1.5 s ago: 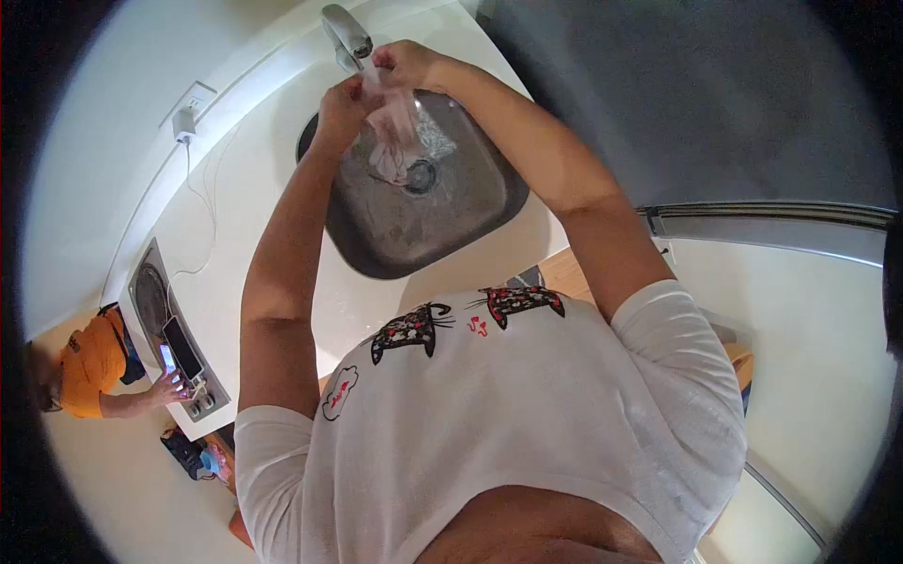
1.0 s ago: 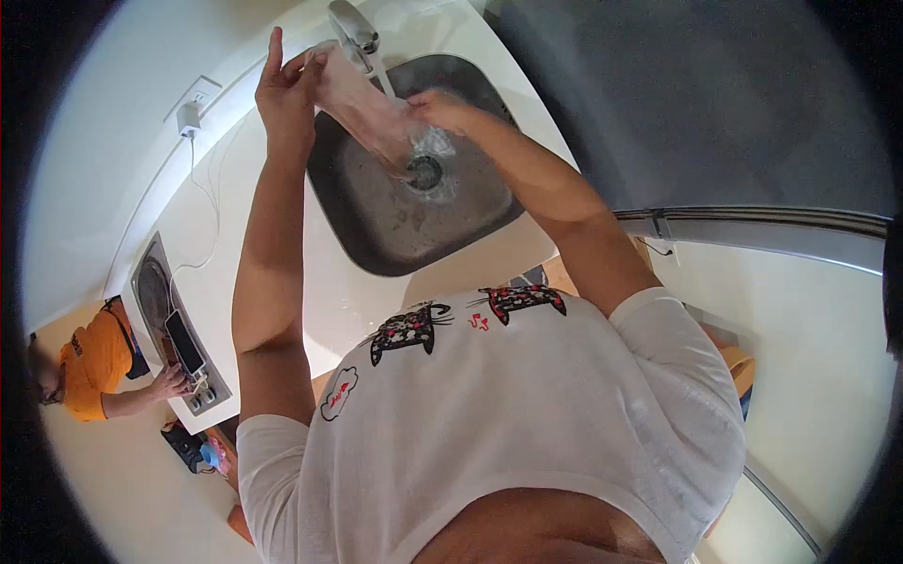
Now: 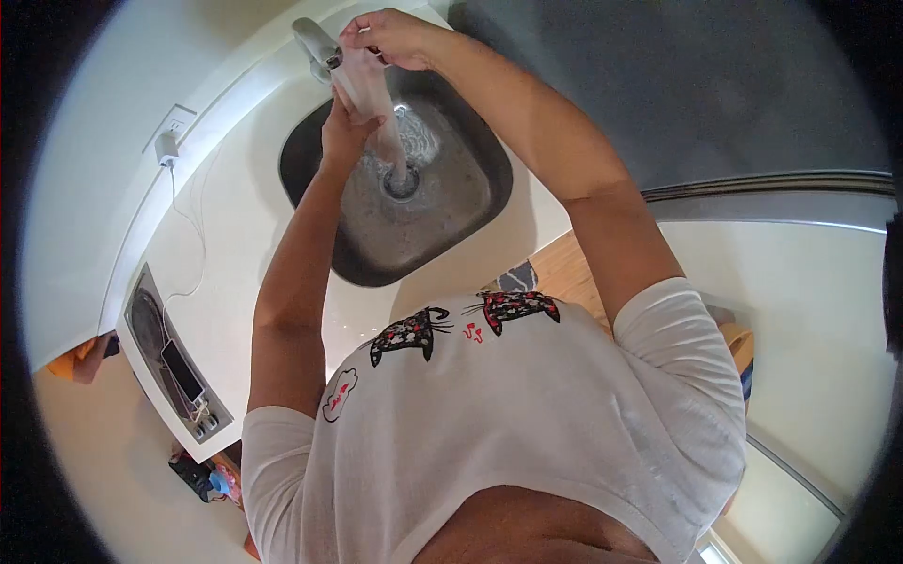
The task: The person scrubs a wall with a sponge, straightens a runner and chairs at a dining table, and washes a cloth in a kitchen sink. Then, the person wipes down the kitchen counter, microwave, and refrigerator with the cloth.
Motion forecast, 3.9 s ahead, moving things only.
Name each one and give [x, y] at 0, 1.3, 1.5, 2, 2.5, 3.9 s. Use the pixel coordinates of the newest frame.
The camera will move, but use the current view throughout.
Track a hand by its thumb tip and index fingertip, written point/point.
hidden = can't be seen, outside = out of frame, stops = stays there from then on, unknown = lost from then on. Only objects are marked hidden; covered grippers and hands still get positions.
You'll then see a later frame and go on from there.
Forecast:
pink cloth: [367, 93] [371, 150] [387, 157] [390, 167] [387, 169] hidden
left hand: [383, 115]/[345, 84] [342, 135]/[363, 122] [366, 127]/[382, 119] [370, 128]/[379, 116] [378, 123]/[384, 98] [359, 154]/[365, 151]
right hand: [344, 43]/[337, 45] [379, 117]/[372, 119] [388, 115]/[366, 132] [375, 125]/[357, 143] [365, 163]/[357, 162] [347, 219]/[347, 219]

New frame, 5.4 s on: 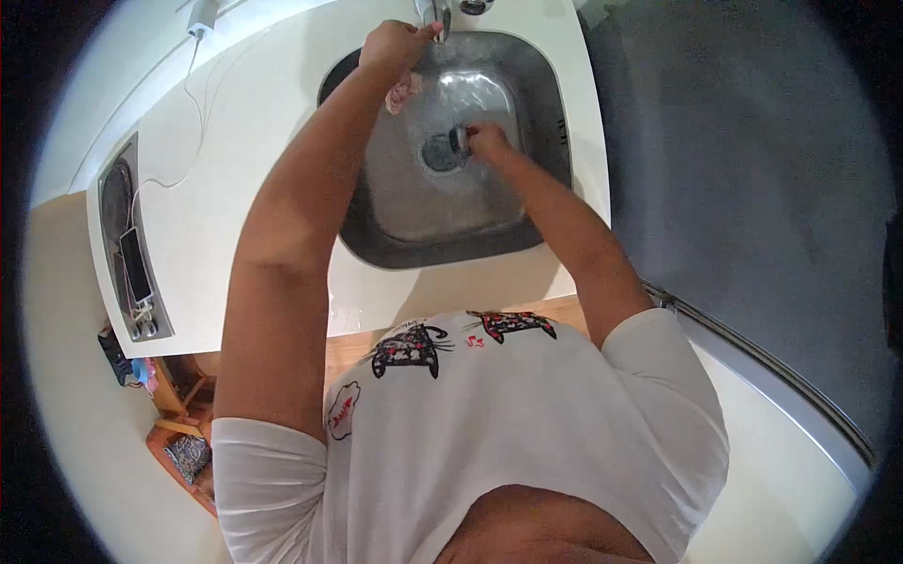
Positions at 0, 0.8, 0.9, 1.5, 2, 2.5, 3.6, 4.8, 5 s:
pink cloth: [402, 93] [371, 209] [376, 182] [305, 408] [266, 303] [297, 297] [558, 18] [245, 209] [285, 53]
round metal sink strainer: [459, 141] [498, 156] stops
chrome faucet: [437, 17] hidden hidden hidden hidden hidden outside stops
left hand: [442, 26]/[416, 43] [333, 172]/[328, 135] [314, 179]/[308, 133] [278, 352]/[280, 303] [208, 321]/[184, 294] [246, 336]/[227, 312] [311, 250]/[295, 223] [239, 319]/[223, 305] [246, 318]/[230, 304]
right hand: [463, 137]/[461, 134] [391, 188]/[396, 191] [417, 144]/[419, 145] [187, 468]/[207, 447] [221, 245]/[244, 172] [291, 311]/[274, 280] outside [244, 236]/[226, 215] [266, 66]/[271, 52]

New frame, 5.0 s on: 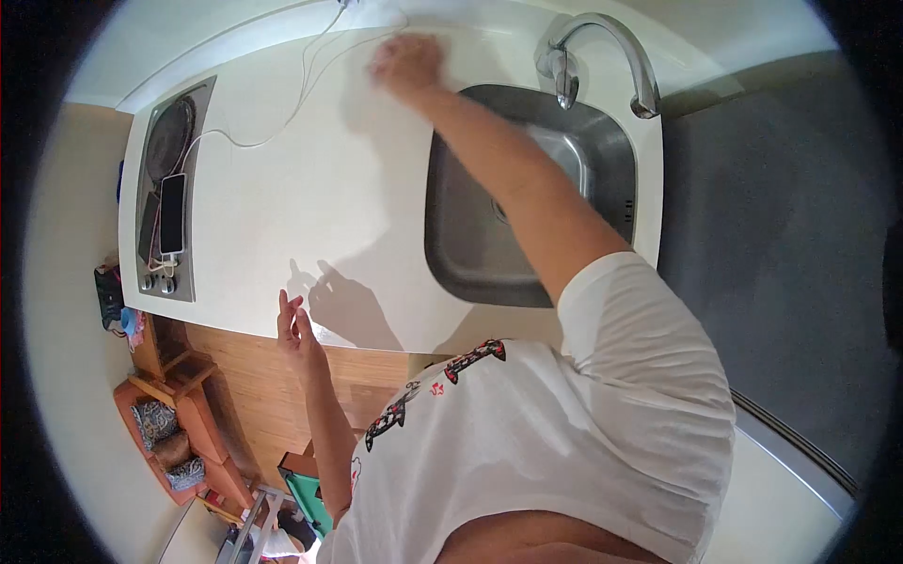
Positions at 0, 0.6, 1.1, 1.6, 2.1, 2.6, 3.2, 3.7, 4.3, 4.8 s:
pink cloth: [395, 59] [543, 99] [586, 77] [621, 309] [283, 310] [502, 283] [585, 218] [523, 212] [507, 415] hidden
left hand: [299, 305]/[283, 286] [295, 295]/[280, 274] [320, 270]/[306, 246] [325, 261]/[315, 230] [265, 335]/[252, 307] [314, 299]/[306, 270] [340, 289]/[326, 262] [369, 290]/[354, 259] [480, 400]/[488, 372] [496, 460]/[523, 418]
right hand: [375, 65]/[381, 53] [556, 107]/[541, 90] [595, 90]/[604, 71] [621, 310]/[638, 291] [283, 334]/[273, 318] [506, 289]/[503, 277] [549, 199]/[549, 196] [521, 196]/[525, 197] [590, 434]/[592, 406] unknown

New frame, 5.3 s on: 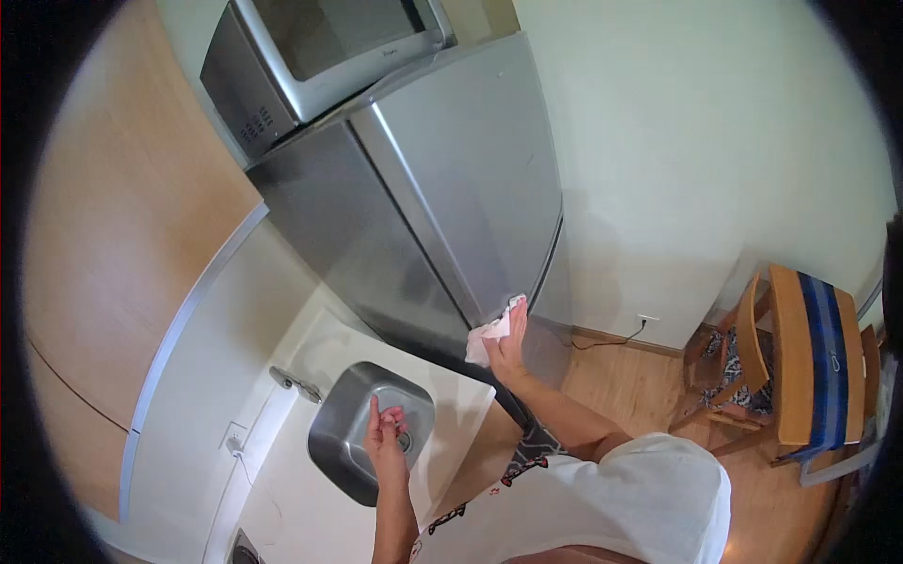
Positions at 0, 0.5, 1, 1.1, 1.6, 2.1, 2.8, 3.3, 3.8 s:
pink cloth: [490, 334] [478, 176] [466, 95] [464, 85] [537, 182] [540, 146] [388, 133] [498, 62] [523, 52]
left hand: [387, 412]/[376, 394] [344, 110]/[319, 77] [377, 70]/[370, 66] [380, 71]/[368, 68] [373, 70]/[361, 74] [386, 73]/[353, 80] [345, 89]/[327, 61] [368, 133]/[337, 101] [391, 107]/[347, 109]
right hand: [483, 328]/[510, 293] [474, 154]/[502, 122] [461, 75]/[493, 59] [465, 63]/[495, 41] [523, 173]/[538, 159] [542, 127]/[537, 121] [369, 115]/[378, 115] [490, 63]/[472, 55] [510, 36]/[507, 46]

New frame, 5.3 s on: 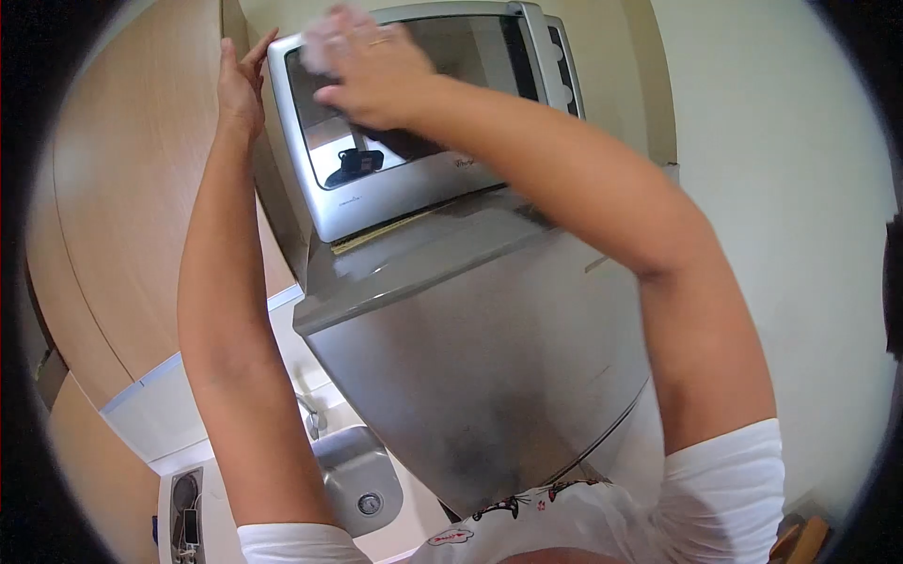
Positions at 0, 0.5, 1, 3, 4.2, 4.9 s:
pink cloth: [332, 42] [334, 61] [498, 62] [331, 218] [511, 78] [540, 152]
left hand: [224, 42]/[274, 25] [219, 39]/[283, 23] [219, 47]/[279, 27] [220, 45]/[280, 35] [389, 25]/[368, 31] [470, 105]/[432, 53]
right hand: [329, 73]/[320, 42] [283, 103]/[294, 86] [484, 98]/[483, 56] [338, 205]/[316, 207] [505, 48]/[493, 39] [544, 137]/[528, 128]

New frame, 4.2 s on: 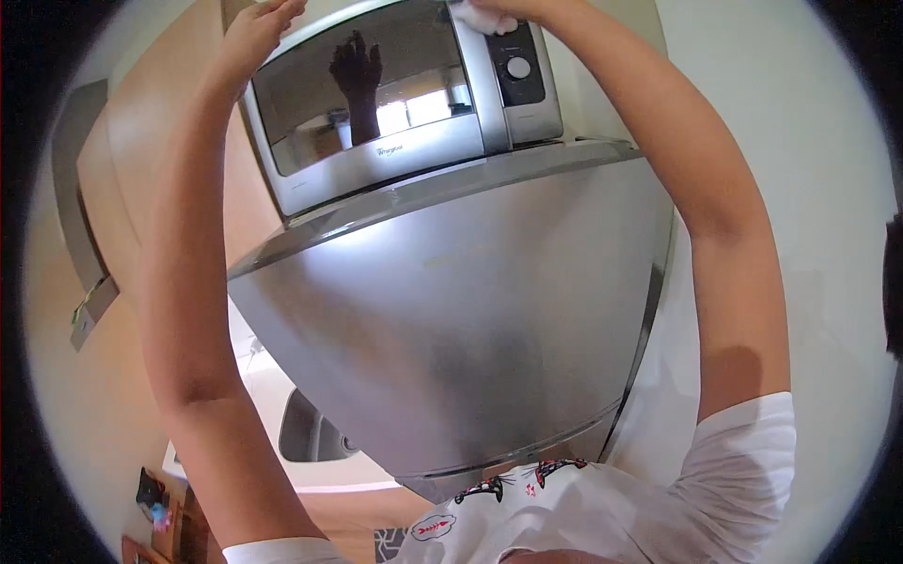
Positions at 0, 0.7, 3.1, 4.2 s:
pink cloth: [483, 16] [507, 111] hidden [446, 314]
left hand: outside [425, 56]/[370, 3] unknown
right hand: outside [508, 93]/[493, 80] unknown

